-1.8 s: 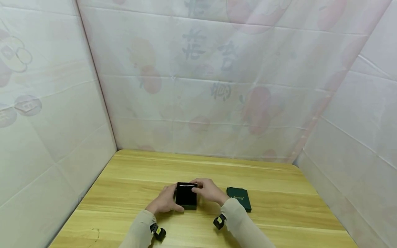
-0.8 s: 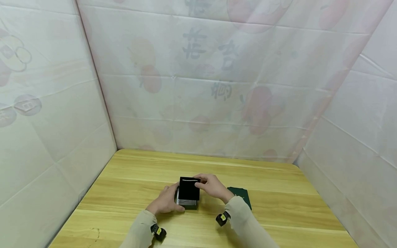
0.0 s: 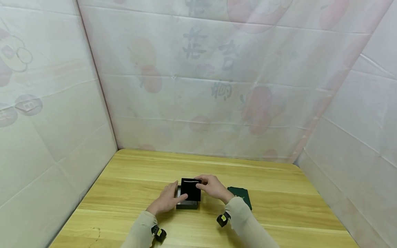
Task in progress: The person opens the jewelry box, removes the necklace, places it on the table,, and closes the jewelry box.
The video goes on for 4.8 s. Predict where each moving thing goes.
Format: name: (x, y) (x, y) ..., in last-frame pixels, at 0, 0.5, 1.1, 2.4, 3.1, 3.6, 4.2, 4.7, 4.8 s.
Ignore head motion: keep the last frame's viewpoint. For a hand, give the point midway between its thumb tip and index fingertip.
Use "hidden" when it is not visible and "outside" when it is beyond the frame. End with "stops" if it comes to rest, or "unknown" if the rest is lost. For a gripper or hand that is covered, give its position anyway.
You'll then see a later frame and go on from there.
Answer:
thin silver necklace: (192, 182) (192, 182) (191, 180) (191, 181) (191, 178) (193, 178) (194, 177) (195, 175) (196, 174)
right hand: (200, 183) (200, 183) (199, 181) (200, 183) (201, 180) (204, 178) (206, 177) stops

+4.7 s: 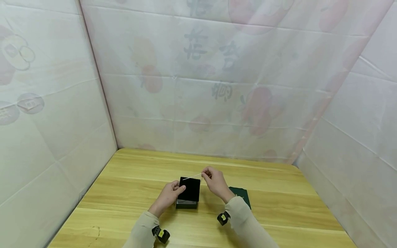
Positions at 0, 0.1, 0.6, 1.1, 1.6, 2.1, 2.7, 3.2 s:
thin silver necklace: (195, 175) (196, 174) (199, 173) (203, 171) (205, 168) (208, 167) stops
right hand: (207, 175) (208, 175) (210, 172) (215, 168) (221, 163) (227, 161) (232, 159) (236, 158)

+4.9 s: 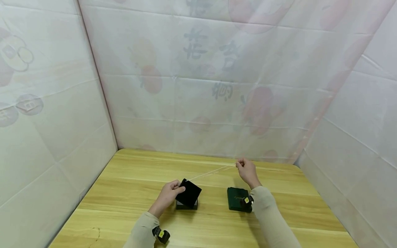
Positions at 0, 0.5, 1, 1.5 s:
thin silver necklace: (213, 172) (215, 172) (216, 172) (242, 171)

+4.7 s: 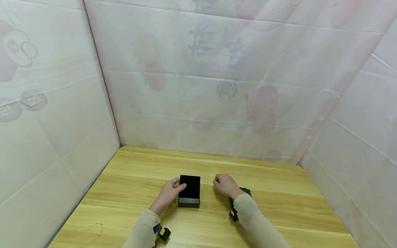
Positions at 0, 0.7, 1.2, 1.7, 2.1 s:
right hand: (219, 184) (209, 180) (204, 184) stops

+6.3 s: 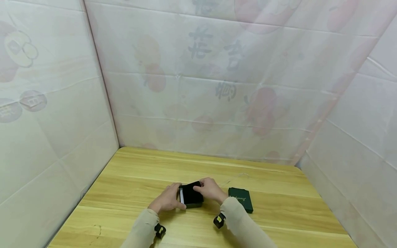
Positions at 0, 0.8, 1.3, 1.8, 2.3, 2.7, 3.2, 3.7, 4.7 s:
right hand: (204, 190) (200, 192) (198, 191) (198, 191) (198, 191) (198, 193) (199, 194) (200, 195) (196, 199)

